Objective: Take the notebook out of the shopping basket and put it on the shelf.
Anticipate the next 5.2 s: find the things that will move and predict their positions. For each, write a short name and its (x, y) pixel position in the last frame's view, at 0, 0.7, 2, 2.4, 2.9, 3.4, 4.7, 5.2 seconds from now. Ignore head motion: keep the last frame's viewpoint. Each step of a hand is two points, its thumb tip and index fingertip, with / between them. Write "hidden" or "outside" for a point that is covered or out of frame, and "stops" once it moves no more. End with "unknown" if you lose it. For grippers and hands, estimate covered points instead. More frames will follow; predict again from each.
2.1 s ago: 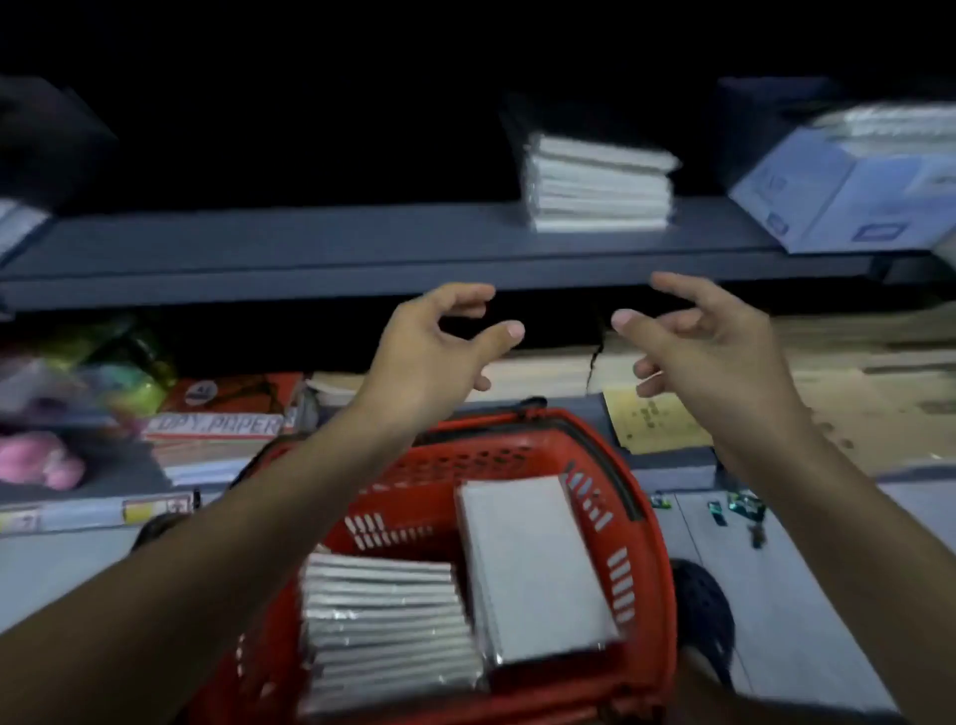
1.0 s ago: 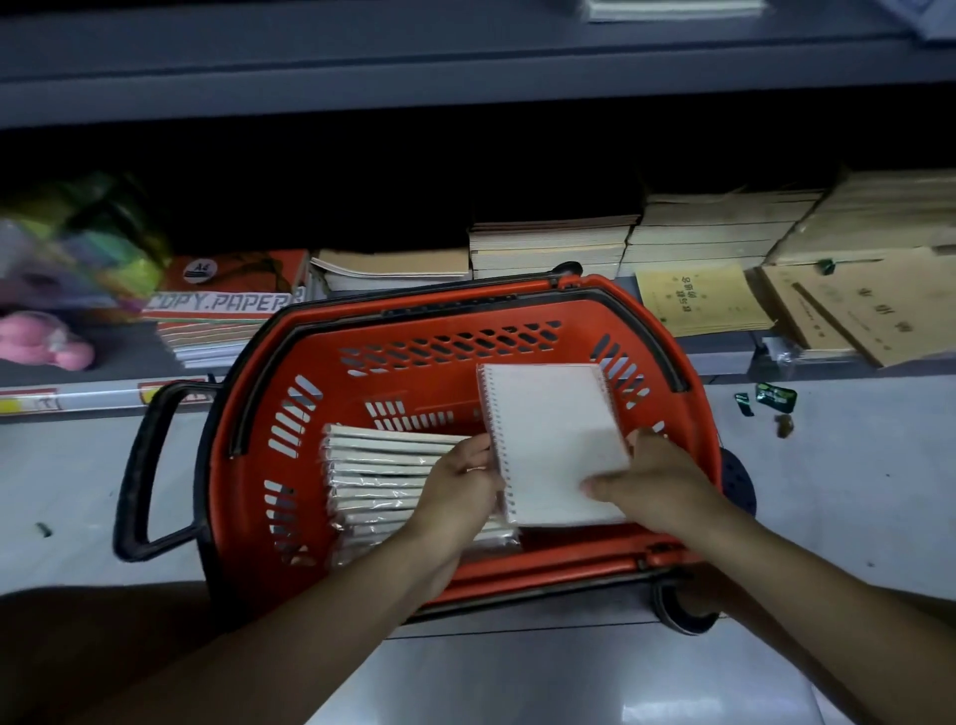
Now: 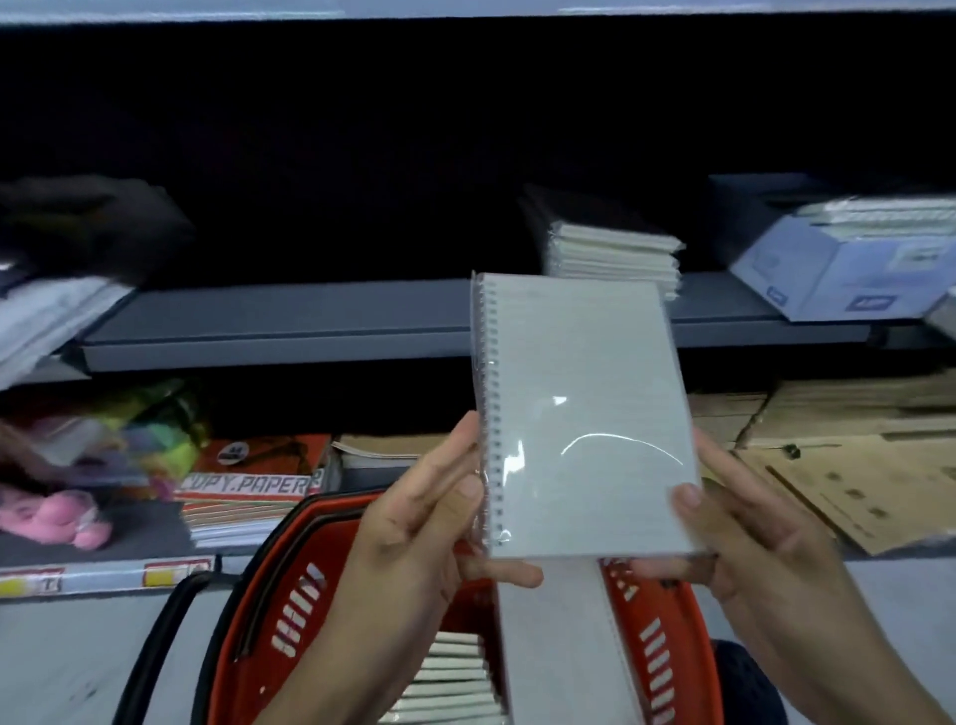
white spiral notebook in plastic wrap: (583, 416) (616, 204) (611, 218) stops
white spiral notebook in plastic wrap: (560, 643) (560, 643) (560, 643) (560, 643) (555, 640) (494, 517) (554, 445) (575, 462)
left hand: (485, 488)/(493, 416) (586, 208)/(585, 180) (553, 357)/(534, 333) (531, 641)/(505, 595) (516, 670)/(505, 615) (533, 557)/(556, 562) (501, 525)/(517, 461) (508, 511)/(504, 482)
right hand: (681, 496)/(671, 418) (672, 222)/(663, 223) (649, 337)/(660, 323) (567, 559)/(586, 553) (587, 652)/(593, 654) (521, 593)/(504, 538) (603, 490)/(581, 459) (674, 468)/(641, 439)

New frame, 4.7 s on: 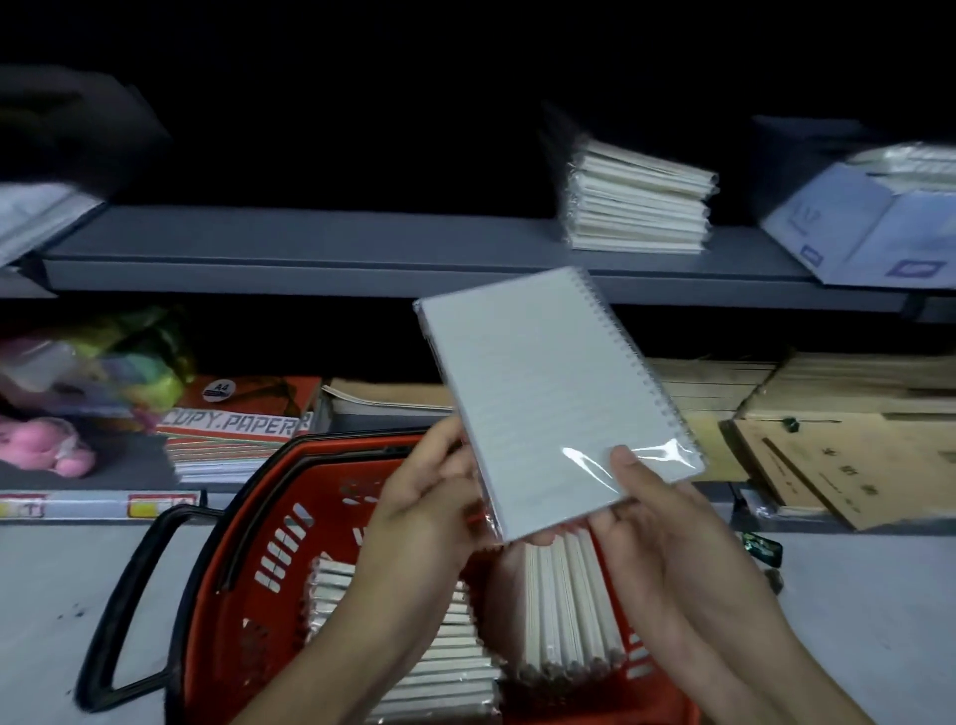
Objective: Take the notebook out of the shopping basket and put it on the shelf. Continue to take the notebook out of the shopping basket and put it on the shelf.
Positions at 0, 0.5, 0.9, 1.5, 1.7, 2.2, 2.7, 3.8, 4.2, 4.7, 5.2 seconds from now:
white spiral notebook in plastic wrap: (556, 401) (577, 420) (633, 548) (566, 406) (577, 398) (658, 185) (644, 156) hidden hidden hidden (641, 147)
thick wrapped spiral notebook: (529, 605) (529, 605) (529, 605) (529, 605) (529, 605) (529, 605) (529, 605) (529, 605) (515, 595) (509, 571) (554, 493)
left hand: (496, 479)/(518, 412) (506, 465)/(502, 434) (509, 487)/(520, 445) (487, 447)/(500, 410) (507, 463)/(503, 388) (611, 209)/(577, 153) (633, 136)/(595, 115) (510, 508)/(494, 488) (512, 553)/(506, 547) (445, 553)/(450, 534) (463, 526)/(430, 511)
right hand: (609, 450)/(586, 415) (689, 431)/(654, 398) (693, 423)/(649, 444) (619, 487)/(617, 423) (636, 478)/(627, 413) (740, 235)/(743, 202) (716, 179)/(725, 182) (556, 524)/(567, 523) (501, 555)/(522, 572) (536, 567)/(534, 567) (625, 483)/(611, 491)

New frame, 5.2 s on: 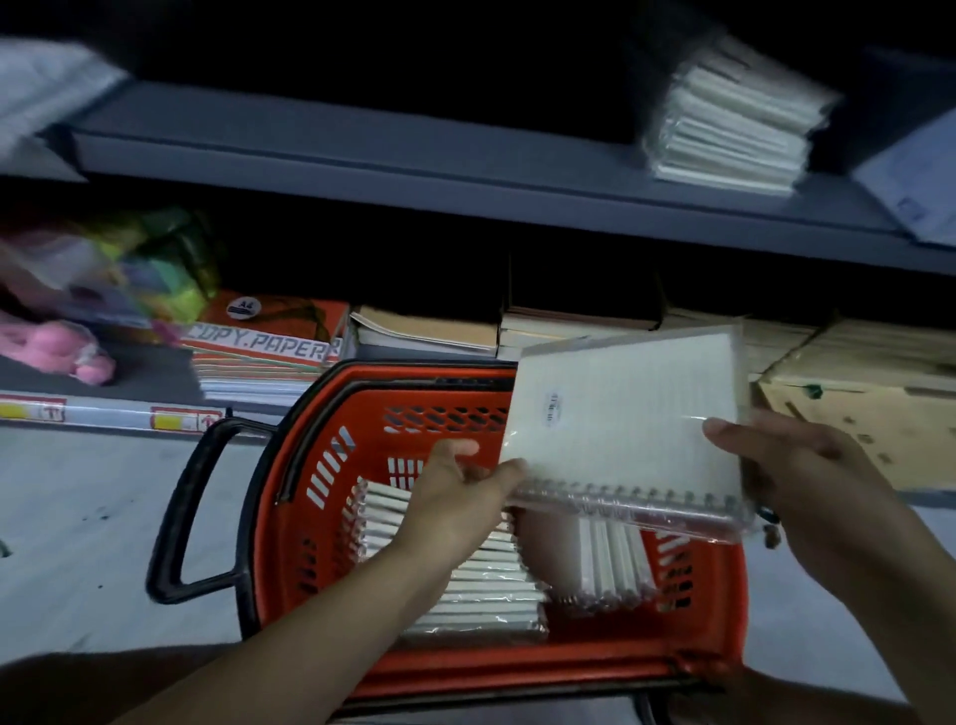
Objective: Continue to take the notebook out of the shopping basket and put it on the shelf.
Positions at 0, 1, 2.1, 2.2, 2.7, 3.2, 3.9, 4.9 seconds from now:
thick wrapped spiral notebook: (627, 431) (495, 188) (503, 132) stops
thick wrapped spiral notebook: (575, 556) (575, 556) (575, 556) (575, 556) (575, 556) (556, 529) (559, 512) (521, 368)
left hand: (526, 457)/(486, 441) (409, 172)/(415, 165) (454, 127)/(424, 88) (457, 127)/(421, 73) (530, 401)/(497, 350) (549, 460)/(532, 434) (476, 481)/(485, 459) (467, 422)/(498, 359)
right hand: (710, 425)/(689, 432) (586, 220)/(608, 232) (556, 133)/(595, 132) (570, 135)/(615, 117) (591, 436)/(605, 415) (556, 541)/(585, 521) (579, 500)/(595, 533) (577, 435)/(558, 432)

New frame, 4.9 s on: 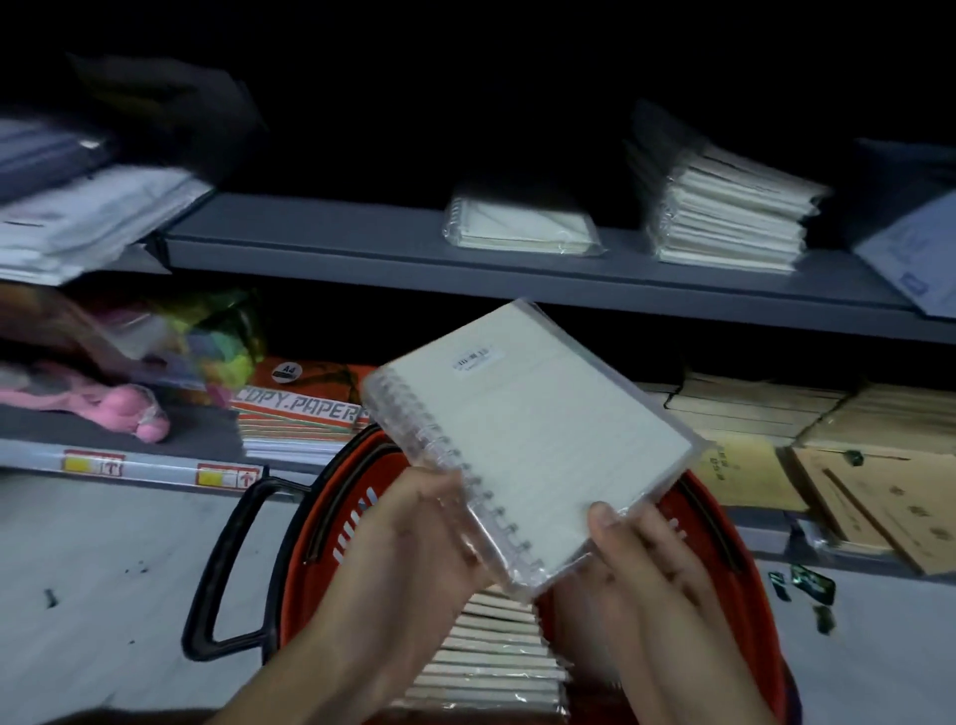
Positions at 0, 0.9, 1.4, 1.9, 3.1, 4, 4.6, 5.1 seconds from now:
thick wrapped spiral notebook: (530, 441) (492, 378) (514, 192) (520, 197) (520, 212) stops
thick wrapped spiral notebook: (623, 584) (623, 584) (623, 584) (623, 584) (623, 584) (579, 603) (638, 441) (567, 402)
left hand: (479, 493)/(509, 432) (412, 428)/(428, 353) (439, 202)/(448, 184) (464, 223)/(445, 202) (480, 486)/(467, 457) (527, 567)/(539, 560) (547, 496)/(564, 457) (512, 401)/(505, 394)
right hand: (582, 508)/(566, 503) (590, 472)/(591, 410) (592, 233)/(586, 220) (571, 236)/(589, 229) (628, 515)/(628, 527) (588, 584)/(602, 596) (678, 518)/(645, 509) (577, 468)/(573, 476)

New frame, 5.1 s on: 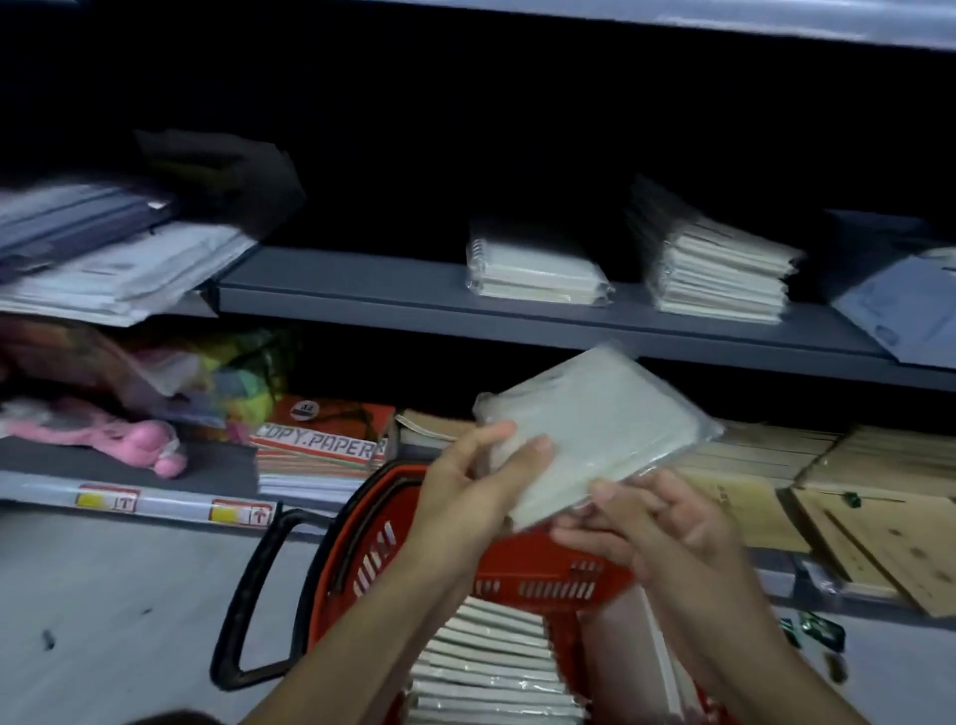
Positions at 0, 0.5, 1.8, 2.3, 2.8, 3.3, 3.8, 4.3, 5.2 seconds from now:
thick wrapped spiral notebook: (595, 431) (584, 464) (541, 270) (537, 262) (537, 243) (538, 251) stops
thick wrapped spiral notebook: (630, 658) (630, 658) (630, 658) (630, 658) (630, 658) (630, 658) (634, 652) (622, 637) (618, 466)
left hand: (543, 431)/(533, 426) (530, 469)/(521, 432) (480, 271)/(464, 242) (487, 271)/(474, 254) (488, 237)/(470, 221) (539, 442)/(527, 423) (621, 549)/(620, 541) (585, 594)/(595, 595) (562, 515)/(563, 459)
right hand: (604, 490)/(599, 499) (590, 517)/(582, 540) (618, 287)/(610, 278) (598, 297)/(612, 288) (596, 258)/(616, 249) (660, 454)/(666, 442) (638, 610)/(648, 585) (638, 636)/(647, 635) (641, 575)/(675, 567)

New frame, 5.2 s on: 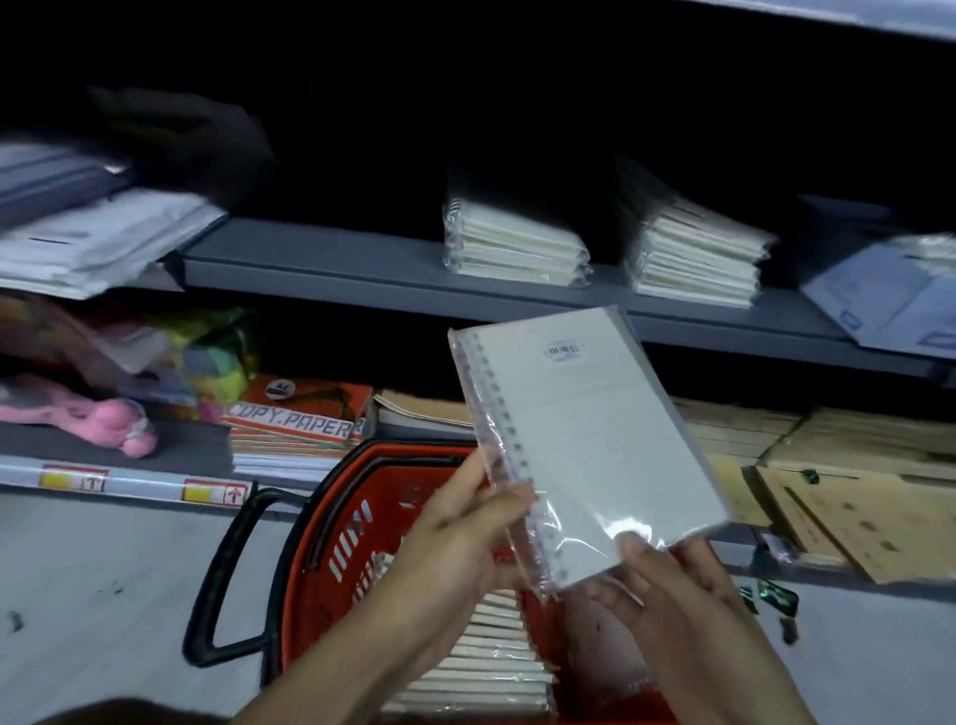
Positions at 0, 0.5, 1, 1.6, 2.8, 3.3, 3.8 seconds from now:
thick wrapped spiral notebook: (586, 445) (554, 423) (542, 231) (533, 208) (523, 223) stops
wrapped spiral notebook marked 10: (605, 650) (605, 650) hidden hidden (611, 617) (596, 610) (617, 505)
left hand: (531, 492)/(534, 439) (469, 446)/(472, 390) (464, 270)/(455, 237) (491, 223)/(462, 194) (542, 512)/(526, 502) (557, 534)/(550, 525) (567, 583)/(559, 629)
right hand: (606, 549)/(638, 541) (633, 526)/(628, 492) (615, 308)/(606, 294) (586, 270)/(601, 257) (618, 576)/(631, 596) (624, 621)/(620, 630) (686, 525)/(675, 538)

